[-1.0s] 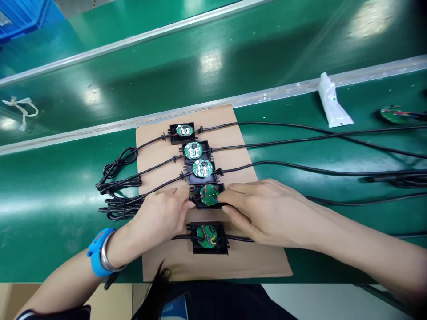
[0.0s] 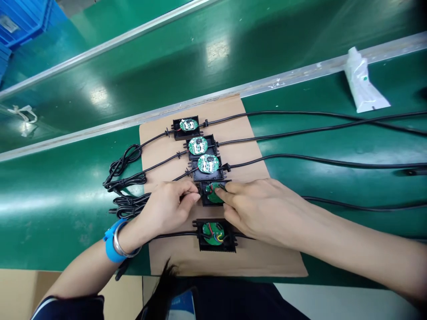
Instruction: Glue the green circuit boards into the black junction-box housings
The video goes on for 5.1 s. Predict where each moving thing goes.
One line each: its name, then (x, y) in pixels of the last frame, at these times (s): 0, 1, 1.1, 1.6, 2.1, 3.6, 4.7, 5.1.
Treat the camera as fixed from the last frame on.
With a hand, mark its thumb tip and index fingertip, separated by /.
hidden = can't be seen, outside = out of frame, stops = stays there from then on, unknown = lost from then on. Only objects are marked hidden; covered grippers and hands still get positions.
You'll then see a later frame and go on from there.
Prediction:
green circuit board with black cables: (215, 193) (209, 187) (209, 186) (217, 194) (217, 195) (214, 208) stops
black junction-box housing: (215, 194) (211, 188) (210, 188) (217, 195) (218, 197) (217, 209) stops
left hand: (241, 190)/(240, 197) (241, 204)/(252, 185) (242, 207)/(252, 187) (258, 202)/(264, 197) (255, 205)/(265, 200) (222, 173)/(225, 172) (235, 166)/(237, 167) (232, 169)/(234, 168)
right hand: (272, 197)/(266, 195) (273, 200)/(269, 198) (273, 201)/(269, 197) (297, 202)/(288, 197) (288, 190)/(290, 199) (293, 167)/(280, 161) (264, 177)/(260, 178) (260, 178)/(253, 170)

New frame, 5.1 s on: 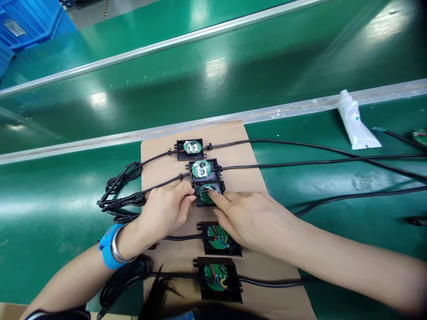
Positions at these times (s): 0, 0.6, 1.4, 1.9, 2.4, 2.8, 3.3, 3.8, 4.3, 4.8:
green circuit board with black cables: (208, 194) (207, 188) (211, 191) (210, 196) (214, 194) (213, 193) (207, 214) stops
green circuit board with black cables: (202, 169) (202, 169) (202, 169) (202, 169) (202, 169) (202, 169) (190, 174) (200, 171) stops
black junction-box housing: (209, 195) (208, 190) (211, 193) (211, 197) (215, 194) (213, 195) (209, 215) stops
left hand: (235, 192)/(237, 191) (232, 192)/(233, 196) (251, 200)/(251, 200) (249, 202)/(253, 201) (250, 201)/(264, 189) (248, 202)/(265, 186) (224, 177)/(223, 168) (236, 163)/(232, 163) (238, 163)/(235, 161) (237, 168)/(236, 163)
right hand: (264, 204)/(256, 194) (263, 201)/(256, 192) (284, 201)/(281, 203) (276, 186)/(283, 200) (282, 191)/(282, 192) (276, 187)/(273, 189) (274, 166)/(268, 161) (283, 177)/(261, 170) (261, 172)/(258, 175) (258, 173)/(261, 177)

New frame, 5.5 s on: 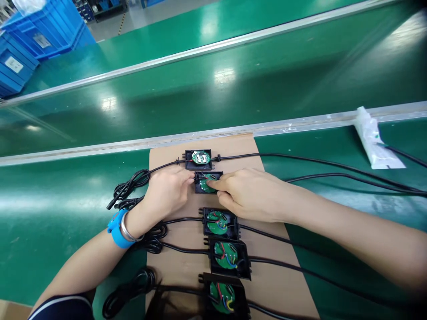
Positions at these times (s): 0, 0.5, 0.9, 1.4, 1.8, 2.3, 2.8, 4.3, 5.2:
green circuit board with black cables: (207, 183) (207, 182) (206, 182) (205, 189) (205, 191) (208, 188) (206, 188) (200, 194) (200, 194)
green circuit board with black cables: (201, 157) (201, 157) (201, 157) (201, 157) (201, 157) (201, 157) (201, 157) (190, 159) (195, 163)
black junction-box housing: (209, 183) (207, 181) (207, 182) (205, 190) (206, 192) (209, 190) (206, 189) (201, 195) (201, 195)
left hand: (233, 175)/(238, 174) (232, 180)/(231, 182) (231, 191)/(244, 183) (249, 189)/(254, 188) (248, 189)/(252, 191) (250, 192)/(264, 180) (245, 190)/(260, 180) (220, 167)/(227, 155) (235, 153)/(232, 154)
right hand: (265, 187)/(258, 188) (263, 188)/(260, 190) (264, 188)/(257, 188) (276, 189)/(278, 192) (274, 182)/(277, 189) (276, 181)/(280, 189) (270, 180)/(272, 184) (271, 160)/(264, 154) unknown

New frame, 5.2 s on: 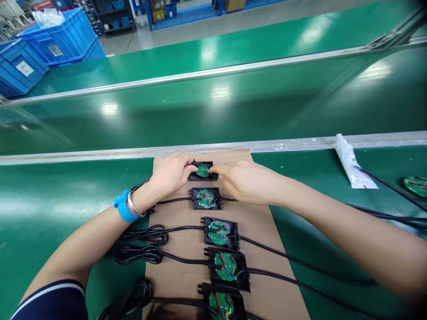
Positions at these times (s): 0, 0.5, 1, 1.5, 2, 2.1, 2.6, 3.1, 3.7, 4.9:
green circuit board with black cables: (204, 170) (202, 169) (201, 176) (203, 175) (203, 172) (203, 173) (202, 175) (205, 172) (211, 169) (213, 168)
black junction-box housing: (203, 172) (205, 170) (204, 175) (204, 175) (204, 173) (204, 173) (203, 175) (204, 173) (211, 170) (211, 168)
left hand: (239, 163)/(235, 164) (238, 164)/(236, 165) (234, 169)/(234, 171) (231, 168)/(233, 171) (230, 170)/(228, 175) (230, 170)/(227, 172) (232, 178)/(239, 167) (241, 178)/(241, 176) (240, 180)/(253, 173) (237, 180)/(254, 169)

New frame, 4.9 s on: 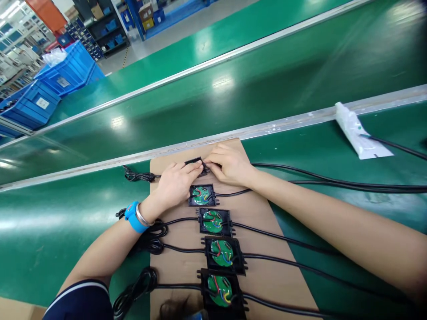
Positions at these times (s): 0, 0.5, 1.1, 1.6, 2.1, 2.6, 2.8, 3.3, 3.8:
green circuit board with black cables: (222, 252) (222, 252) (222, 252) (222, 252) (222, 252) (208, 243) (207, 240) (211, 240) (212, 249)
green circuit board with black cables: (213, 221) (213, 221) (213, 221) (203, 231) (190, 244) (192, 255) stops
green circuit board with black cables: (201, 195) (201, 195) (201, 195) (190, 212) (183, 218) stops
green circuit board with black cables: (195, 167) (179, 181) (177, 186) (171, 198) stops
black housing with wired green board: (222, 292) (222, 292) (222, 292) (222, 292) (222, 292) (222, 292) (222, 292) (207, 282) (211, 307)
black junction-box housing: (223, 254) (223, 254) (223, 254) (223, 254) (223, 254) (209, 245) (208, 241) (213, 240) (212, 251)
black junction-box housing: (215, 222) (215, 222) (215, 222) (205, 232) (192, 244) (196, 252) stops
black junction-box housing: (202, 196) (202, 196) (202, 196) (191, 212) (183, 218) stops
black junction-box housing: (195, 167) (180, 180) (178, 186) (172, 198) stops
left hand: (232, 175)/(247, 163) (225, 169)/(227, 167) (226, 168)/(228, 171) (232, 192)/(235, 191) (238, 213)/(242, 210) (245, 236)/(247, 230) (249, 244)/(249, 243) (237, 282)/(239, 268) (215, 296)/(216, 245)
right hand: (253, 158)/(249, 162) (242, 171)/(240, 164) (233, 177)/(238, 174) (238, 203)/(243, 197) (250, 224)/(248, 211) (257, 254)/(252, 233) (255, 264)/(257, 244) (271, 314)/(259, 280) (328, 296)/(314, 277)

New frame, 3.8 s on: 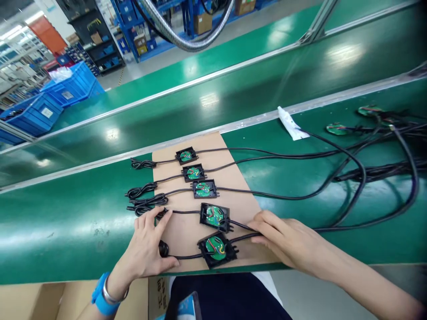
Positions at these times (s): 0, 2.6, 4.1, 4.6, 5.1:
bundle of white-wrapped housings: hidden hidden outside outside (105, 256)
left hand: (218, 253)/(218, 211) (85, 297)/(85, 288) outside outside (144, 210)/(135, 196)
right hand: (297, 227)/(289, 220) (206, 203)/(201, 196) (195, 235)/(189, 228) (193, 238)/(187, 231) (168, 235)/(163, 198)

